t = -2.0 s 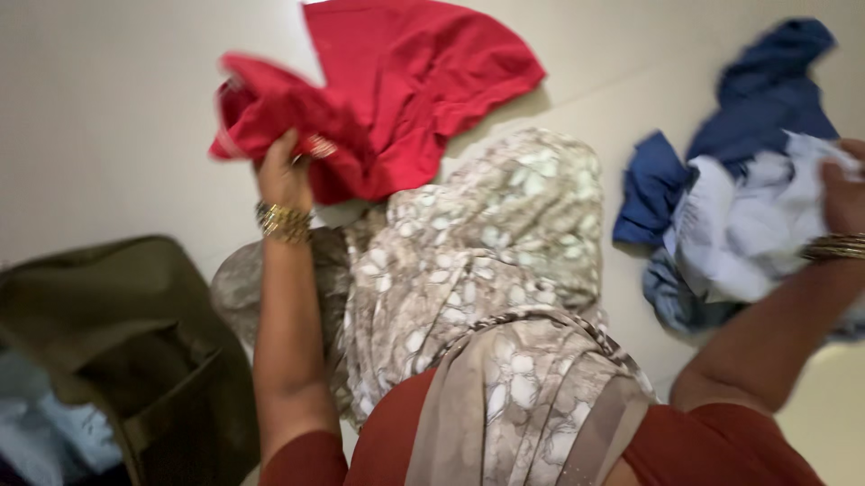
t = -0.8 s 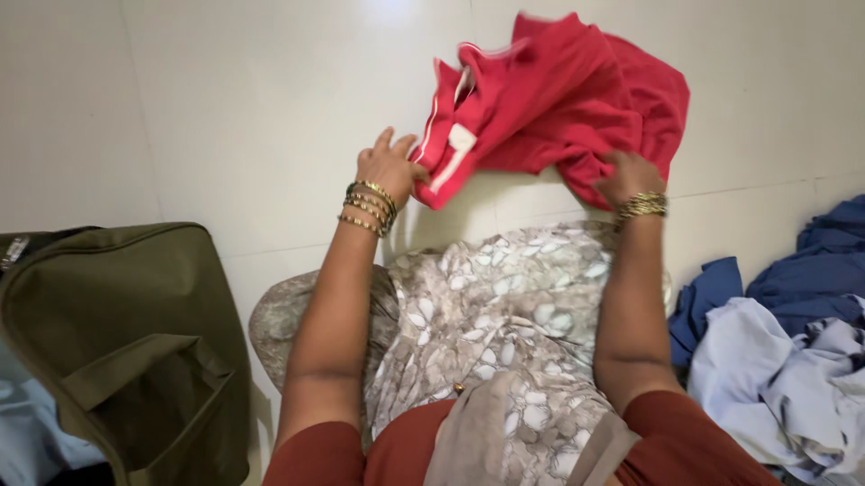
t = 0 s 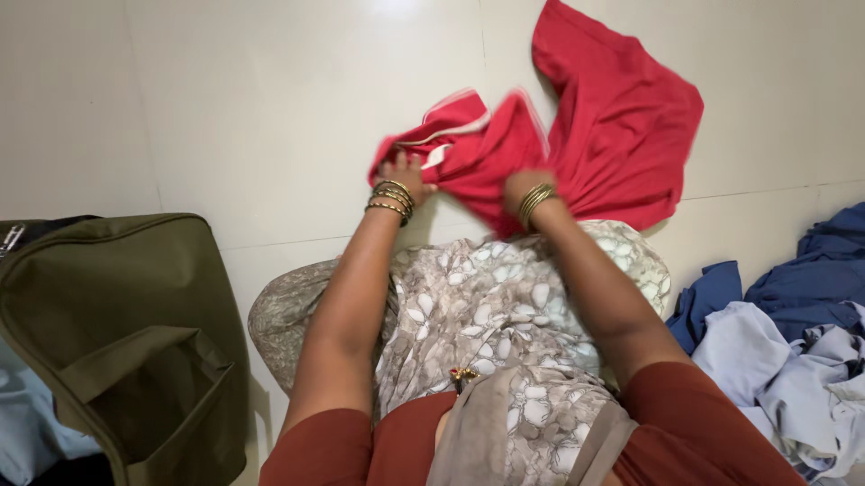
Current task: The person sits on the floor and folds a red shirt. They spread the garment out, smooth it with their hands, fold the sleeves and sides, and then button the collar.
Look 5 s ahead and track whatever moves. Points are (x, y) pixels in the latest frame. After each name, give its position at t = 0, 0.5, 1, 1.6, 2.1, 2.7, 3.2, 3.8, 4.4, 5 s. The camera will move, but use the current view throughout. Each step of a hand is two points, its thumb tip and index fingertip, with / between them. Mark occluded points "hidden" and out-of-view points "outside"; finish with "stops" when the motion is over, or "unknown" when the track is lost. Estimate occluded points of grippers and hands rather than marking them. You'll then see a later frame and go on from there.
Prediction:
red polo shirt: (568, 142) (535, 154) (536, 153) (538, 157) (546, 166) (560, 202) (550, 184) (548, 217) (566, 129) (558, 115)
left hand: (435, 189)/(414, 151) (437, 154)/(443, 145) (428, 172)/(429, 163) (427, 171)/(419, 164) (424, 169)/(435, 158) (447, 200)/(443, 194) (463, 188)/(460, 180) (439, 160)/(434, 155) (453, 112)/(450, 116) (461, 105)/(453, 102)
right hand: (511, 195)/(514, 196) (495, 141)/(492, 140) (478, 172)/(482, 166) (510, 128)/(517, 132) (543, 177)/(557, 148) (573, 220)/(581, 188) (566, 196)/(573, 174) (589, 147)/(604, 141) (517, 129)/(508, 126) (512, 110)/(508, 116)

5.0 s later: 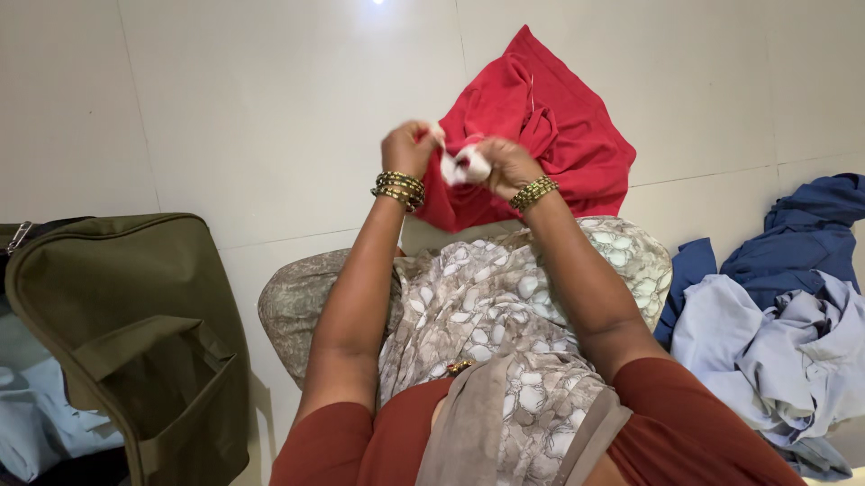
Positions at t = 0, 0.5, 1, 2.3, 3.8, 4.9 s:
left hand: (438, 130)/(431, 127) (448, 135)/(444, 135) (462, 145)/(457, 143) (457, 150)/(456, 143) (455, 147)/(442, 144) (456, 159)/(457, 149)
right hand: (486, 133)/(483, 139) (478, 144)/(475, 146) (478, 148)/(480, 143) (467, 159)/(469, 156) (465, 154)/(465, 154) (475, 151)/(473, 156)

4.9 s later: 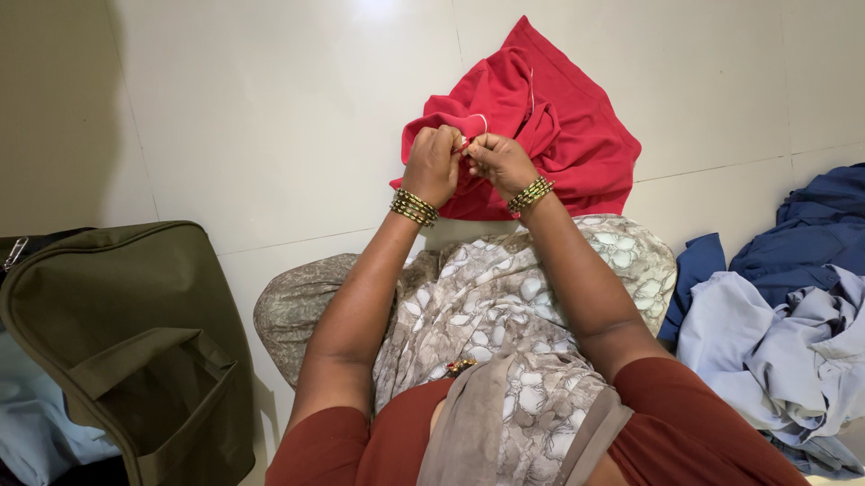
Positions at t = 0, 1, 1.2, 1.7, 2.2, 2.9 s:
red polo shirt: (530, 130) (503, 132) (498, 135) (484, 166) (482, 207) (494, 226)
left hand: (456, 153)/(456, 143) (378, 107)/(368, 104) (375, 106)/(373, 99) (344, 134)/(343, 102) (450, 242)/(464, 204) (428, 225)/(432, 195)
right hand: (474, 145)/(473, 150) (504, 170)/(499, 148) (515, 138)/(515, 126) (453, 181)/(459, 170) (523, 160)/(518, 164) (518, 198)/(522, 193)

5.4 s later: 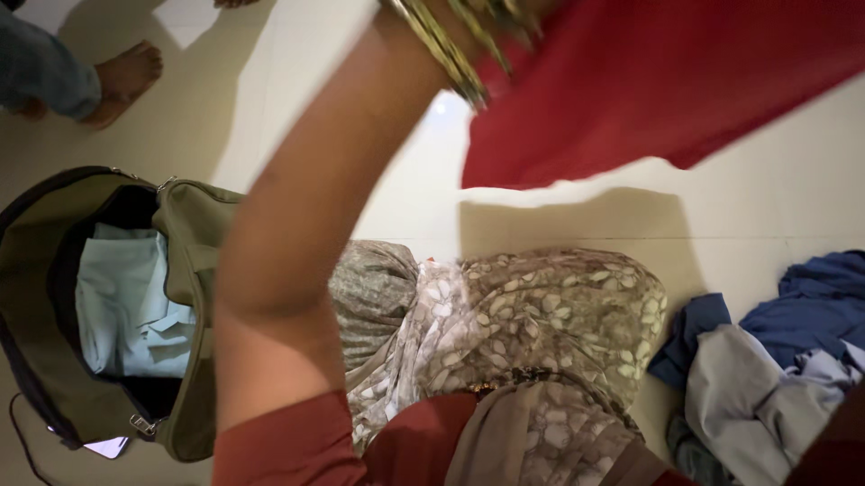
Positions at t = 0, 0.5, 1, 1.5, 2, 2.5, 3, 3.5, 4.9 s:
red polo shirt: hidden (642, 149) (507, 124) (469, 141) (495, 151) (490, 157) (493, 161) (479, 166) (445, 145)

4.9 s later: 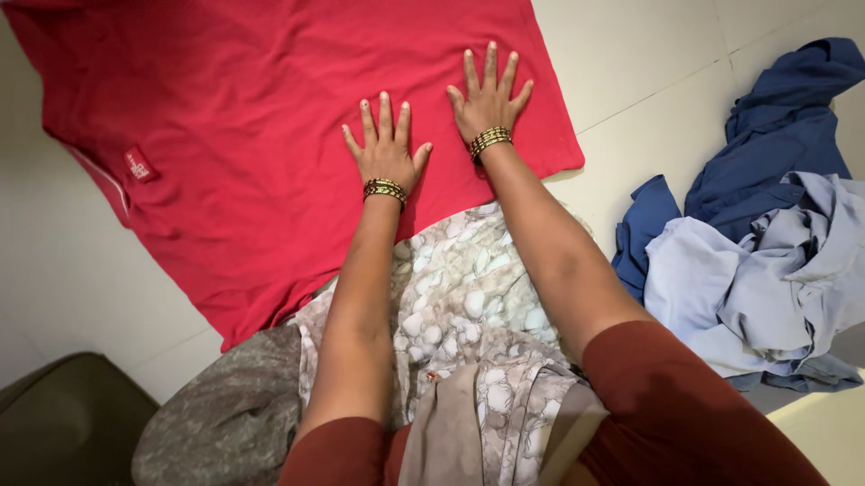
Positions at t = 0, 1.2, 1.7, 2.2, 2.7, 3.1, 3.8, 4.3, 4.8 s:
red polo shirt: (297, 121) (297, 121) (297, 121) (378, 121) (362, 124) (342, 133) (297, 162) stops
left hand: (430, 145)/(404, 101) (434, 212)/(404, 179) (305, 264)/(253, 240) (156, 214)/(152, 214) (133, 188)/(117, 175) (143, 177)/(141, 166) (188, 173)/(149, 145) (194, 269)/(175, 279) (210, 199)/(186, 190)
right hand: (449, 89)/(469, 51) (529, 146)/(542, 113) (548, 165)/(555, 128) (413, 152)/(414, 121) (409, 159)/(409, 127) (410, 158)/(411, 125) (411, 162)/(409, 128) (406, 150)/(405, 118) (242, 236)/(218, 211)

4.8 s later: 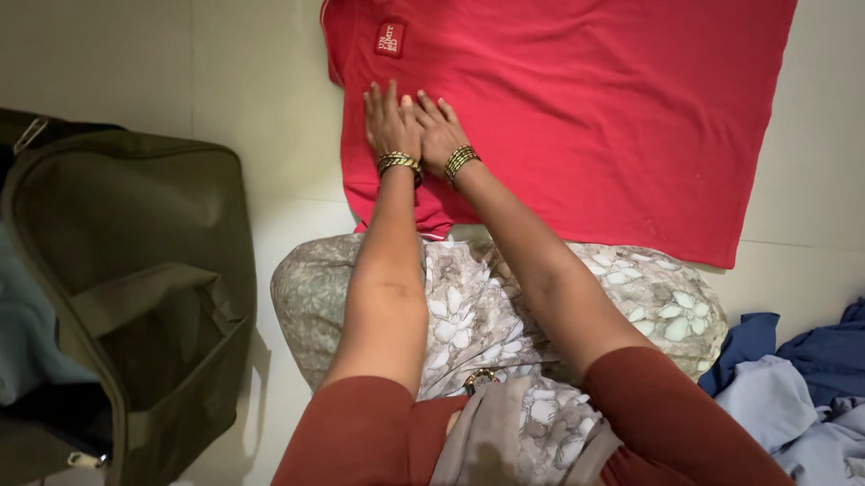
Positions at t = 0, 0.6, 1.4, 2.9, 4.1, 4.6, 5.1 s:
red polo shirt: (557, 115) (557, 115) (557, 115) (557, 115) (567, 131) (578, 127) (574, 113)
left hand: (407, 93)/(389, 75) (495, 110)/(490, 77) (537, 109)/(537, 63) (579, 155)/(574, 109) (473, 201)/(466, 188) (459, 193)/(454, 184) (467, 186)/(463, 176)
right hand: (408, 139)/(400, 108) (489, 137)/(494, 104) (571, 106)/(561, 83) (619, 126)/(642, 94) (686, 202)/(706, 200) (691, 215)/(699, 216) (690, 196)/(695, 198)

